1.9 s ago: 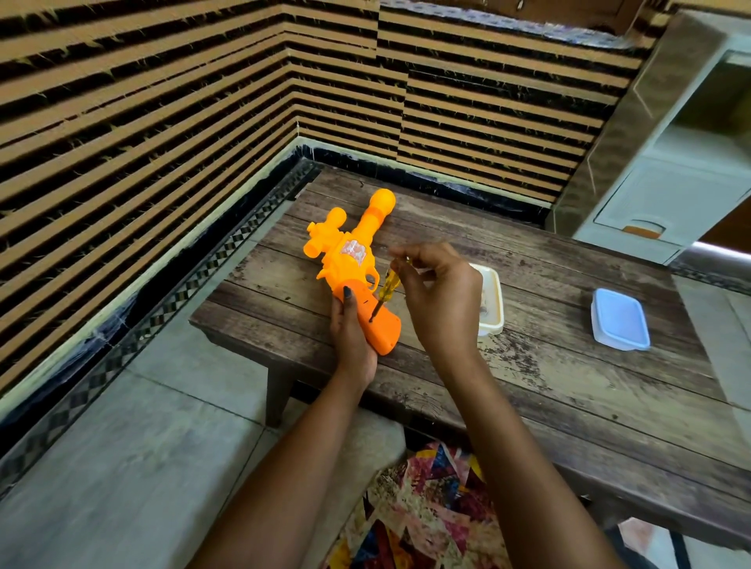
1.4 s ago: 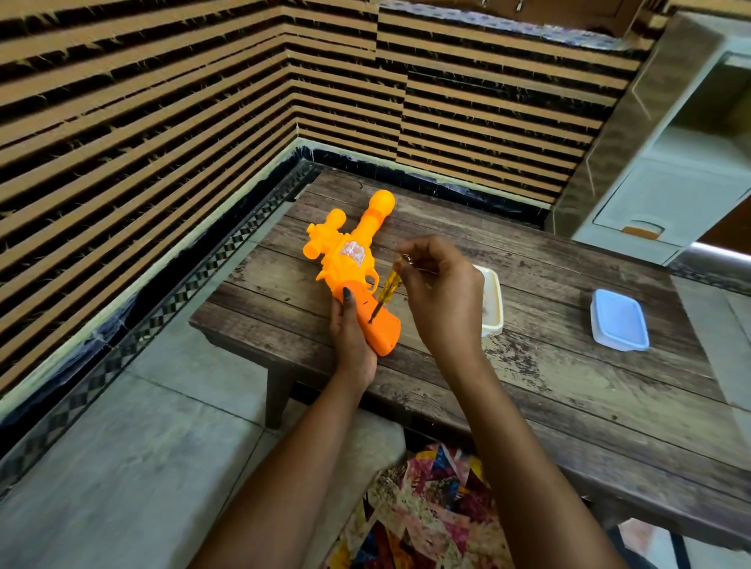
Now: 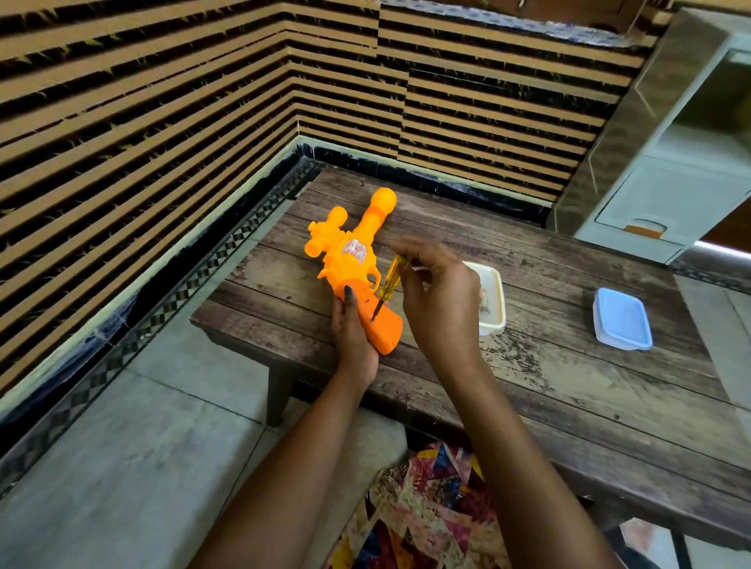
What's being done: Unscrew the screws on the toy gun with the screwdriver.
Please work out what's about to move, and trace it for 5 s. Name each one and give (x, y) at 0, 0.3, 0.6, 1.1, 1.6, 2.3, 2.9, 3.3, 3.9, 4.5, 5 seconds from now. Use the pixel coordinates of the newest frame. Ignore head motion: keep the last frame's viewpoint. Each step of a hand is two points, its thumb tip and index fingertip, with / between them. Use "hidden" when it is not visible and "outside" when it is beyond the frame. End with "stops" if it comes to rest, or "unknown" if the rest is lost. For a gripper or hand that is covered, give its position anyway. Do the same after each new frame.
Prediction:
right hand: (406, 265)/(392, 240) (396, 264)/(394, 252) (398, 260)/(395, 250) (400, 266)/(403, 242) (394, 262)/(401, 243) (394, 259)/(393, 247) (401, 266)/(406, 259) (395, 261)/(399, 255) (391, 262)/(395, 255) (396, 266)/(402, 257) (396, 265)/(395, 256)

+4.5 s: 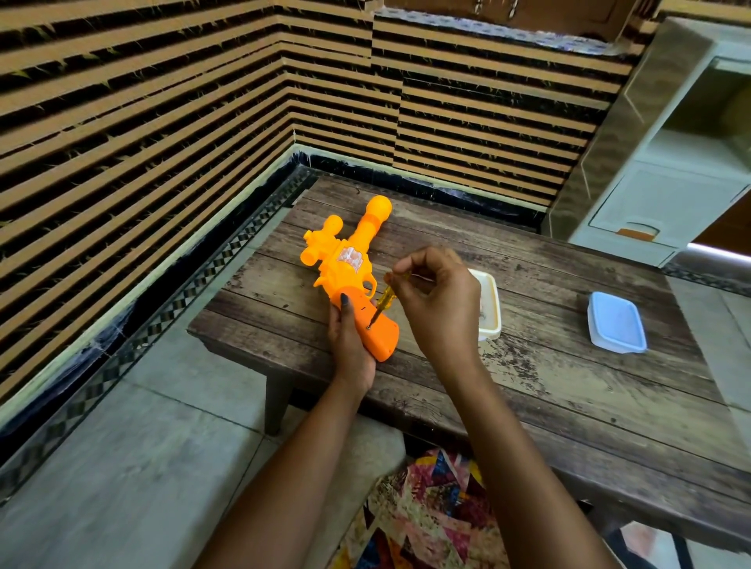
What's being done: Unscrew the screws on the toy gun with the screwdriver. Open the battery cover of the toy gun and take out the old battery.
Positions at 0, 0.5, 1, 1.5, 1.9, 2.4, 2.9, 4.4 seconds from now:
orange toy gun: (347, 269) (348, 269) (345, 268) (345, 269) (348, 268) (345, 267) (347, 266) (420, 265)
yellow screwdriver: (386, 298) (386, 297) (395, 293) (408, 287) (550, 294) (575, 349) stops
left hand: (345, 295)/(344, 284) (347, 294)/(346, 282) (344, 295)/(344, 282) (345, 291)/(341, 285) (348, 295)/(352, 286) (344, 293)/(353, 291) (354, 290)/(354, 292) (416, 318)/(406, 286)
right hand: (391, 274)/(396, 265) (391, 273)/(390, 264) (417, 277)/(400, 250) (432, 273)/(418, 248) (556, 311)/(569, 300) (560, 365)/(563, 365) (517, 360)/(520, 354) (413, 343)/(407, 338)

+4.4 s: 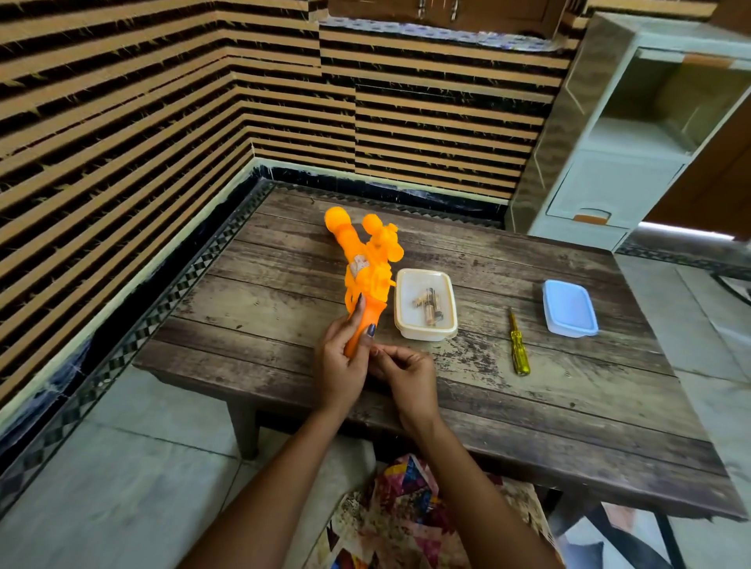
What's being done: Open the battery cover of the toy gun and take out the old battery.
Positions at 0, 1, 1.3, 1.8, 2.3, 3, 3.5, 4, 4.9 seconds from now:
orange toy gun: (368, 272) (369, 274) (369, 274) (367, 274) (362, 272) (351, 267) (321, 275) (323, 285) (325, 287)
tiny metal screw: hidden hidden hidden hidden hidden hidden (401, 348) (495, 338) hidden
left hand: (369, 326)/(357, 294) (371, 331)/(361, 296) (371, 332)/(360, 297) (368, 328)/(356, 295) (367, 328)/(355, 297) (360, 323)/(336, 293) (338, 311)/(304, 286) (334, 312)/(314, 298) (332, 308)/(311, 298)
right hand: (370, 351)/(362, 347) (369, 353)/(362, 352) (369, 353)/(360, 352) (367, 351)/(360, 352) (370, 349)/(371, 344) (370, 349)/(369, 340) (403, 353)/(398, 340) (499, 339)/(498, 337) (495, 351)/(500, 333)

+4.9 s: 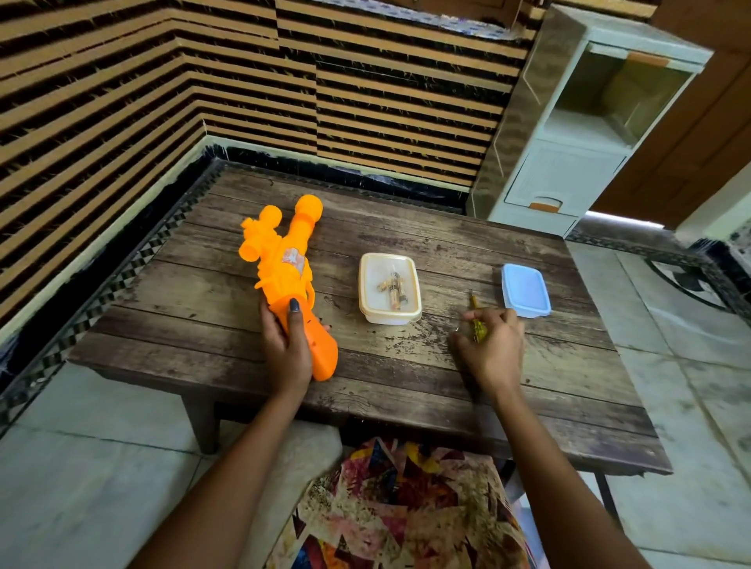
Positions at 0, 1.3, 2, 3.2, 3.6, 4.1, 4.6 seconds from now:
orange battery cover: (319, 340) (306, 338) (298, 339) hidden (199, 325) stops
left hand: (294, 293)/(271, 284) (306, 325)/(295, 314) (304, 322)/(302, 322) (232, 317)/(223, 284) (285, 305)/(255, 294) (296, 318)/(278, 295) (295, 318)/(275, 293)
right hand: (457, 333)/(462, 315) (305, 370)/(323, 322) (306, 370)/(322, 322) (308, 373)/(323, 326) (312, 374)/(324, 329) (315, 376)/(326, 329) (470, 337)/(476, 328)

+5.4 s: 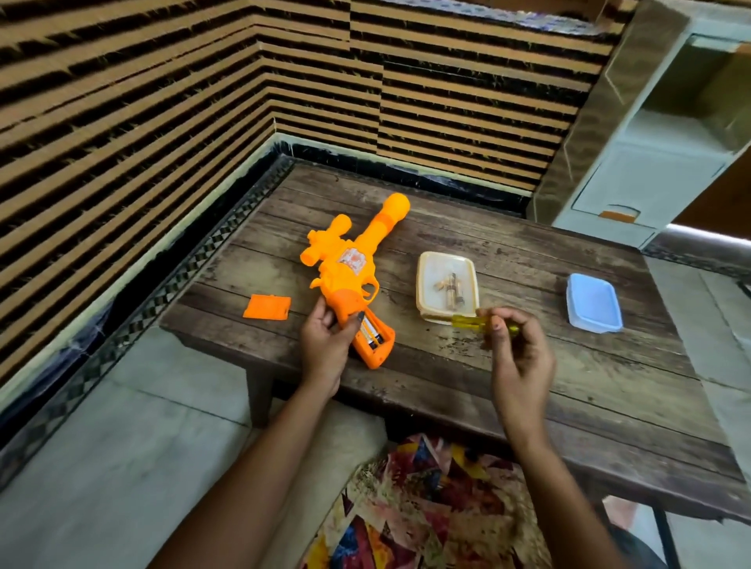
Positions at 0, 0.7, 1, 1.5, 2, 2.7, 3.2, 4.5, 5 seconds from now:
yellow screwdriver: (472, 324) (413, 322) (415, 322) (427, 344) (415, 325) (413, 332) (421, 346) (431, 357) (550, 344)
right hand: (489, 317)/(490, 308) (425, 308)/(419, 303) (426, 315)/(423, 307) (436, 346)/(444, 339) (419, 314)/(422, 302) (410, 331)/(412, 332) (423, 344)/(420, 344) (435, 362)/(431, 355) (553, 360)/(555, 341)

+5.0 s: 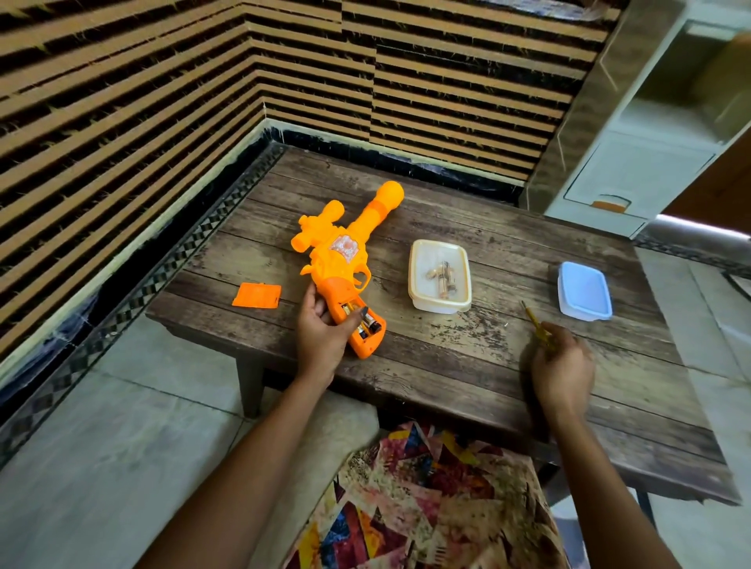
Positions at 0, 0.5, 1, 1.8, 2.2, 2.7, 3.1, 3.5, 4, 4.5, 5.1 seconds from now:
orange toy gun: (339, 256) (344, 254) (357, 249) (377, 249) (355, 251) stops
yellow screwdriver: (541, 332) (546, 345) (546, 345) (546, 345) (546, 345) (546, 345) (546, 345) (540, 334) (462, 319) (410, 320) (405, 314)
AA battery: (368, 320) (371, 321) (372, 319) (389, 327) (455, 314) (564, 313) (556, 317) stops
left hand: (363, 311)/(323, 276) (358, 309)/(320, 272) (369, 305)/(326, 260) (379, 306)/(347, 260) (359, 303)/(321, 272) (360, 301)/(324, 272) (360, 302)/(324, 271) (360, 303)/(325, 274) stops
right hand: (543, 347)/(546, 329) (415, 314)/(415, 300) (373, 326)/(373, 314) (389, 345)/(390, 326) (448, 333)/(455, 314) (559, 316)/(562, 318) (552, 317)/(558, 325) (535, 335)/(542, 332) (452, 322)/(447, 307) (414, 322)/(398, 315) (420, 318)/(391, 317)

